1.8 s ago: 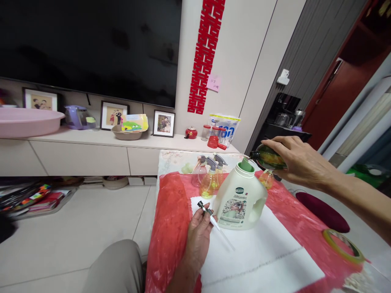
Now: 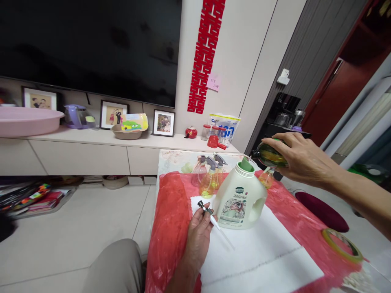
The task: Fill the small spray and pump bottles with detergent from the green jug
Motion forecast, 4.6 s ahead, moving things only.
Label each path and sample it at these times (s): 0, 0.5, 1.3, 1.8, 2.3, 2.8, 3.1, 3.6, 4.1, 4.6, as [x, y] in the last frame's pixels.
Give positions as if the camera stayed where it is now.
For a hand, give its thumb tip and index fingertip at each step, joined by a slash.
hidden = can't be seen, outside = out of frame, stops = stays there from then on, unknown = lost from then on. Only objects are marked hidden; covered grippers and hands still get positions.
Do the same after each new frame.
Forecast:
dark green pump bottle: [270, 155] [270, 154] [270, 152] [270, 151] [270, 150] [268, 150] [266, 150] [264, 150] [263, 150] [274, 168]
right hand: [276, 160]/[263, 141] [276, 159]/[263, 141] [275, 156]/[263, 140] [276, 155]/[263, 140] [276, 153]/[262, 141] [277, 153]/[258, 143] [274, 153]/[255, 144] [273, 151]/[252, 145] [273, 151]/[252, 147] [269, 178]/[272, 149]

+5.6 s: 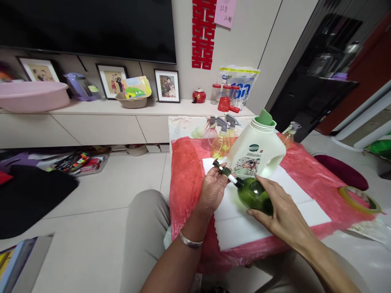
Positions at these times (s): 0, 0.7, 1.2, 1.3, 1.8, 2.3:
dark green pump bottle: [255, 196] [247, 195] [244, 188] [244, 189] [244, 192] [230, 180]
black pump head with white tube: [224, 170] [229, 171] [219, 167] [219, 167] [220, 169] [217, 154]
left hand: [228, 175]/[224, 165] [232, 178]/[232, 170] [224, 172]/[221, 166] [225, 173]/[223, 166] [225, 176]/[223, 168] [229, 164]/[219, 154]
right hand: [251, 206]/[257, 176] [249, 198]/[251, 176] [246, 199]/[262, 172] [255, 194]/[261, 173] [259, 200]/[258, 179] [259, 203]/[251, 193]

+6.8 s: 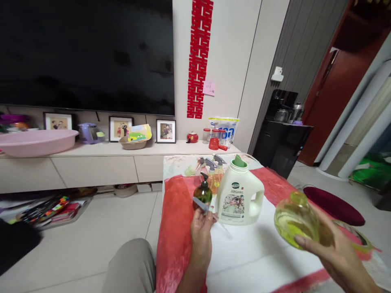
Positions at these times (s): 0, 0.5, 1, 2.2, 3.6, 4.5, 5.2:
yellow translucent spray bottle: [296, 222] [276, 167] [265, 162] [259, 159] [261, 155] [261, 153] [262, 152]
left hand: [213, 209]/[208, 204] [215, 214]/[212, 211] stops
right hand: [295, 233]/[299, 200] [268, 177]/[274, 151] [261, 172]/[260, 147] [260, 165]/[253, 145] [263, 161]/[255, 142] [267, 159]/[255, 140] [268, 158]/[255, 139]

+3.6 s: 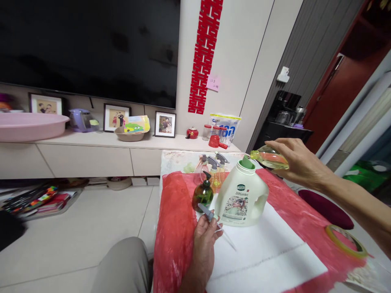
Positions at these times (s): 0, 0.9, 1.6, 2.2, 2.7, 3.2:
right hand: [273, 165]/[265, 143] [277, 162]/[266, 141] [278, 161]/[267, 141] stops

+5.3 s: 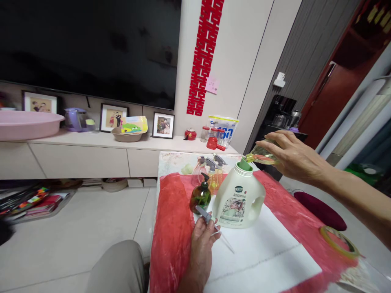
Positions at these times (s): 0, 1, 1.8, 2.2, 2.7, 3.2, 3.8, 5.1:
yellow translucent spray bottle: hidden [261, 157] [281, 264] [264, 266] [258, 270] [256, 280] [247, 269] [248, 269]
grey trigger spray head with tube: [205, 215] [204, 214] [199, 215] [194, 218] [218, 234] [221, 241] [206, 232] [207, 236]
left hand: [214, 219]/[211, 216] [213, 219]/[210, 216] [207, 217]/[203, 215] [203, 221]/[199, 215] [233, 248]/[227, 233] [237, 258]/[233, 241] [222, 245]/[215, 227] [222, 248]/[220, 233]

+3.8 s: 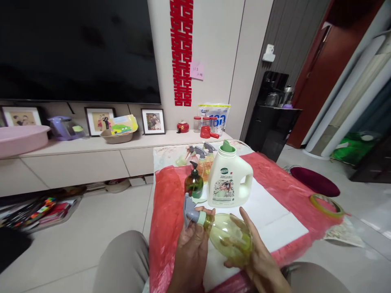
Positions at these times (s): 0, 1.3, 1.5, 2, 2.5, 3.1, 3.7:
yellow translucent spray bottle: [230, 238] [233, 237] [237, 239] [233, 243] [235, 241] [232, 240] [254, 239]
grey trigger spray head with tube: [191, 212] [193, 215] [197, 216] [194, 214] [194, 214] [194, 212] [257, 207]
left hand: [204, 221]/[202, 207] [205, 224]/[205, 212] [209, 228]/[210, 215] [204, 225]/[202, 211] [204, 224]/[202, 214] [204, 223]/[202, 212] [233, 234]/[231, 213]
right hand: [255, 242]/[241, 211] [251, 246]/[244, 219] [254, 250]/[242, 224] [252, 242]/[236, 225] [254, 230]/[238, 221] [247, 238]/[238, 221] [251, 255]/[255, 215]

